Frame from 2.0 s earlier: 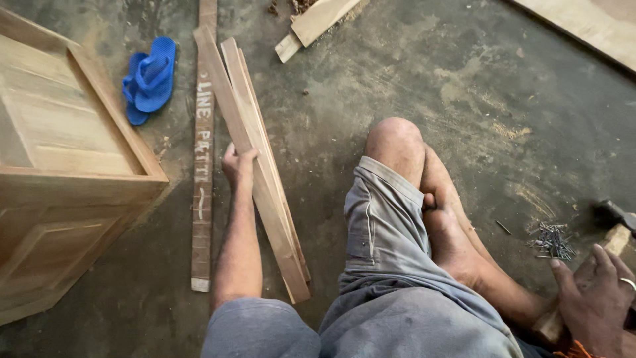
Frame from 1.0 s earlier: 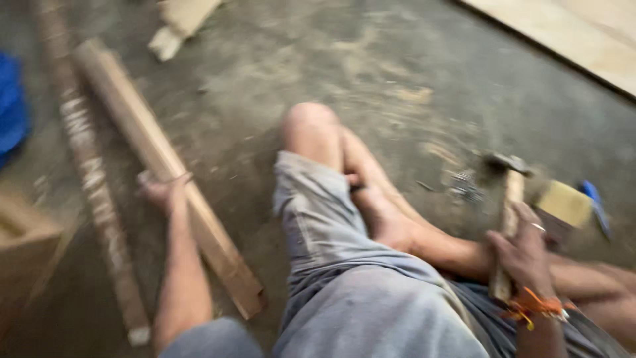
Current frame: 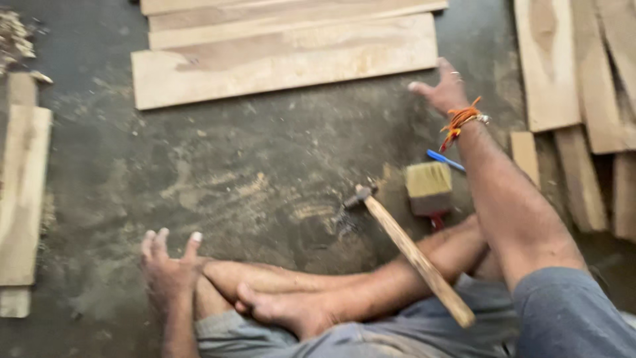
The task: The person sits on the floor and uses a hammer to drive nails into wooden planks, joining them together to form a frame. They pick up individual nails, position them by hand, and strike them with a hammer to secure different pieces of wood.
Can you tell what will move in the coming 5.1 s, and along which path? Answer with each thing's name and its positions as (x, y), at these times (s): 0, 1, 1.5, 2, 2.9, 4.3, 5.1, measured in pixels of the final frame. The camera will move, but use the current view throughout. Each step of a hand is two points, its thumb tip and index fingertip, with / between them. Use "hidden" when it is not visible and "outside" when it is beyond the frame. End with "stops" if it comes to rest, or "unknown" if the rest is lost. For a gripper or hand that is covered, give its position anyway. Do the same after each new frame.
wide wooden plank: (286, 62) (289, 73) (266, 114) (187, 242) (207, 238) (201, 247) (194, 227)
left hand: (199, 238)/(164, 230) (200, 234)/(170, 229) (191, 222)/(153, 213) (194, 227)/(161, 218) (203, 230)/(184, 230) (180, 240)/(133, 245) (214, 206)/(195, 206)
right hand: (410, 88)/(439, 58) (380, 102)/(380, 38) (371, 107)/(386, 104) (275, 192)/(285, 180) (349, 167)/(353, 156) (367, 163)/(371, 153) (310, 230)/(316, 224)

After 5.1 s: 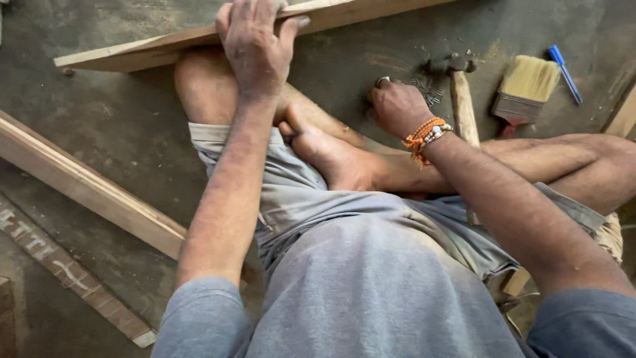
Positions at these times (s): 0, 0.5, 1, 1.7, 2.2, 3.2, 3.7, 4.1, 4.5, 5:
wooden-handled hammer: (466, 129) (466, 129) (466, 129) (466, 129) (466, 129) (466, 129) (405, 88) (335, 21) (371, 90) (379, 161)
wide wooden plank: (293, 20) (298, 20) (303, 20) (301, 20) (301, 18) (297, 13) (299, 12) (302, 15) (302, 10) (309, 16)
small metal nail: hidden hidden (329, 7) (317, 8) hidden hidden hidden hidden hidden (298, 5)
right hand: (372, 109)/(380, 105) (371, 79)/(370, 73) (341, 9)/(342, 12) (333, 0)/(335, 8) (334, 3)/(341, 6) (426, 109)/(466, 75) (396, 117)/(423, 48) (333, 60)/outside (363, 115)/(378, 54) (303, 47)/(314, 5)

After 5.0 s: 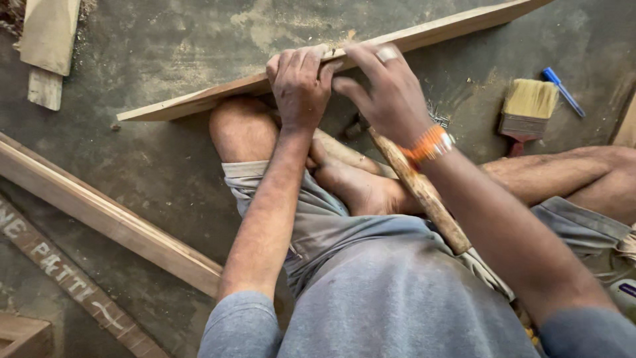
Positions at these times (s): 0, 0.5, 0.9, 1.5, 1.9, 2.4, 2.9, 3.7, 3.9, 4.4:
wooden-handled hammer: (412, 181) (412, 181) (412, 181) (412, 181) (412, 181) (412, 181) (412, 181) (415, 190) (471, 139) (473, 87)
wide wooden plank: (343, 60) (330, 62) (338, 57) (252, 70) (245, 71) (242, 73) (241, 74) (263, 77) stops
small metal nail: (333, 51) hidden hidden hidden (416, 23) (414, 27) (414, 25) hidden hidden hidden
left hand: (334, 62)/(324, 47) (335, 59)/(325, 52) (338, 61)/(327, 48) (221, 78)/(211, 74) (217, 83)/(207, 77) (218, 81)/(210, 77) (351, 59)/(341, 34) (421, 26)/(418, 22) (423, 27)/(420, 21) (415, 25)/(410, 28)
right hand: (343, 88)/(351, 53) (330, 47)/(336, 46) (406, 5)/(397, 12) (480, 35)/(495, 31) (429, 11)/(437, 18) (427, 24)/(432, 26) (423, 23)/(428, 26) (395, 184)/(399, 145) (448, 151)/(489, 103) (455, 104)/(492, 38)

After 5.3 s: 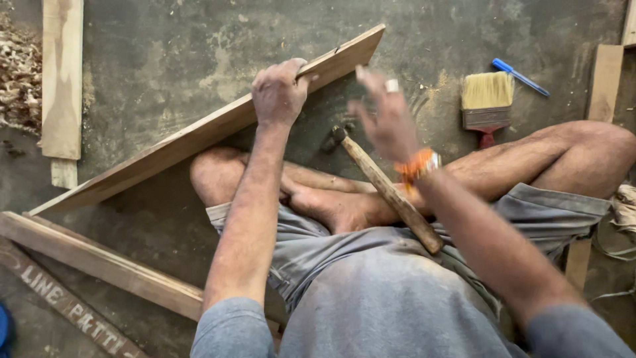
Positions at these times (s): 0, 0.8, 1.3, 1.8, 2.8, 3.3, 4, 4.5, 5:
wooden-handled hammer: (386, 187) (386, 187) (386, 187) (386, 187) (386, 187) (386, 187) (386, 187) (348, 126) (311, 108)
wide wooden plank: (217, 126) (205, 132) (229, 128) (376, 54) (344, 46) (341, 52) (320, 57) (391, 12) (393, 18)
small metal nail: (337, 49) (329, 58) hidden hidden (258, 91) (258, 97) hidden hidden hidden
left hand: (315, 72)/(305, 64) (314, 77)/(305, 72) (176, 155)/(174, 137) (327, 73)/(329, 68) (264, 97)/(253, 92) (266, 95)/(253, 89) (247, 96)/(241, 94) (267, 86)/(261, 87) (268, 93)/(260, 92)
right hand: (351, 107)/(362, 71) (335, 48)/(338, 46) (491, 75)/(489, 65) (472, 114)/(483, 103) (261, 83)/(264, 78) (255, 86)/(257, 83) (325, 138)/(334, 108) (337, 154)/(331, 106) (308, 133)/(290, 80)

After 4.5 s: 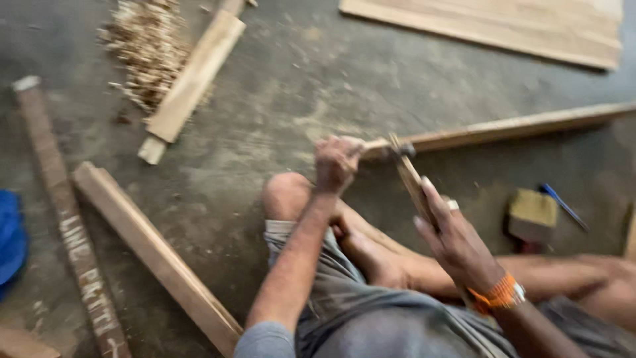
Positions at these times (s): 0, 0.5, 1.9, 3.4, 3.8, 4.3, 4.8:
wooden-handled hammer: (425, 207) (402, 180) (448, 268) stops
wide wooden plank: (497, 129) (501, 135) (513, 133) (538, 149) (513, 151) (488, 149) (479, 151)
left hand: (363, 149)/(358, 149) (364, 155)/(359, 152) (364, 157)/(353, 147) (368, 173)/(356, 152) (371, 166)/(364, 157) stops
right hand: (416, 228)/(426, 185) (403, 201)/(405, 153) (385, 137)/(384, 133) (475, 159)/(467, 156) (478, 160)/(481, 152) (465, 219)/(465, 212) (466, 214)/(468, 212)

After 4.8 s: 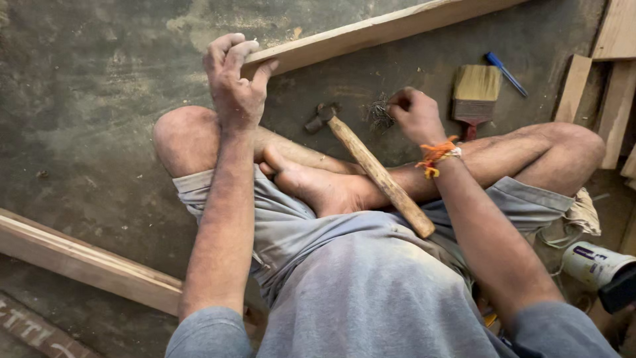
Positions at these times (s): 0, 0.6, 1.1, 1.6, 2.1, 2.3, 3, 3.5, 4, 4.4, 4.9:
wooden-handled hammer: (376, 171) (376, 171) (376, 171) (376, 171) (376, 171) (376, 171) (376, 171) (376, 171) (376, 171) (363, 129) (340, 88)
wide wooden plank: (402, 24) (396, 31) (395, 29) (403, 31) (401, 32) (394, 35) (373, 41) (369, 44) (372, 37) (383, 30) (392, 31)
small metal nail: hidden hidden hidden (363, 112) (331, 92) (318, 84) (273, 56) (270, 58) (267, 55) (270, 52) (277, 51)
left hand: (273, 64)/(254, 49) (272, 66)/(255, 51) (271, 67)/(254, 53) (273, 69)/(256, 54) (275, 67)/(256, 54) (276, 67)/(258, 54) (274, 64)/(256, 54) (272, 64)/(265, 54) (271, 57)/(265, 56) (272, 58)/(267, 55) (277, 58)/(272, 57)
right hand: (390, 107)/(392, 104) (374, 118)/(373, 111) (366, 106)/(373, 102) (382, 106)/(378, 97) (339, 74)/(339, 67) (295, 54)/(297, 46) (282, 55)/(278, 45) (278, 56)/(278, 51) (342, 148)/(361, 120) (365, 152)/(368, 99) (339, 116)/(342, 40)

